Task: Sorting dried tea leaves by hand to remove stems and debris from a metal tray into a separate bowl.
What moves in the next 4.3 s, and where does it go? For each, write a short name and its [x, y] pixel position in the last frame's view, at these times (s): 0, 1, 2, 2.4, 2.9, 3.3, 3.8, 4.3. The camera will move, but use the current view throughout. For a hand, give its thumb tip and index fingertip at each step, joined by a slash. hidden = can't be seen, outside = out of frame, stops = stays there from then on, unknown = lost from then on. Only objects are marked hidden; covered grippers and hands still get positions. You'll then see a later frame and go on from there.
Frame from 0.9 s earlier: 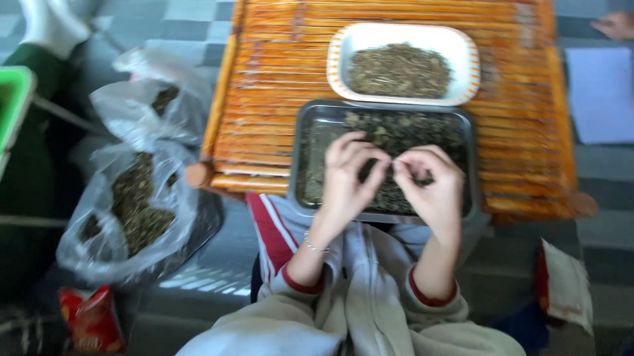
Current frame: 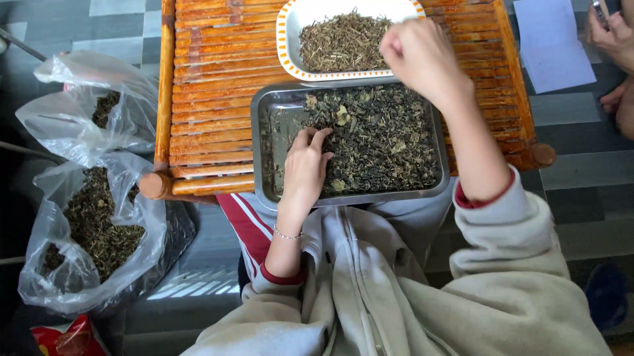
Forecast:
small dried tea stem: hidden [360, 133] [367, 58] hidden hidden hidden hidden hidden
small dried tea leaf with stem: hidden hidden hidden [320, 143] [322, 146] [321, 142] [333, 141] [326, 138]
left hand: [325, 153]/[327, 129] [312, 147]/[318, 135] [303, 145]/[302, 137] [317, 146]/[315, 141] [317, 149]/[313, 147] [319, 146]/[316, 143] [338, 149]/[329, 146] [336, 141]/[327, 137]
right hand: [396, 47]/[392, 70] [366, 138]/[364, 140] [371, 55]/[365, 48] [332, 139]/[322, 139] [334, 147]/[332, 149] [348, 155]/[341, 152] [338, 145]/[333, 135] [329, 138]/[325, 136]

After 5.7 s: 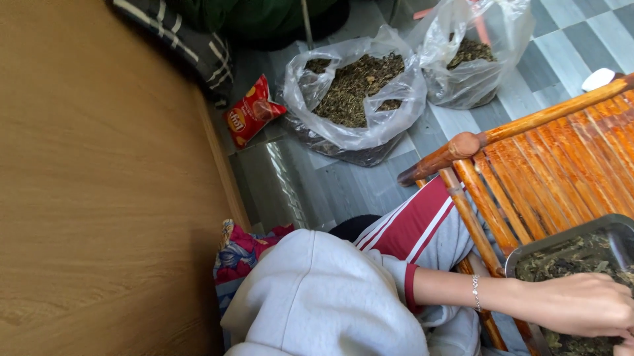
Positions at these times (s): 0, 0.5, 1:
left hand: [630, 337]/[618, 344] [588, 286]/outside [487, 189]/[490, 187]

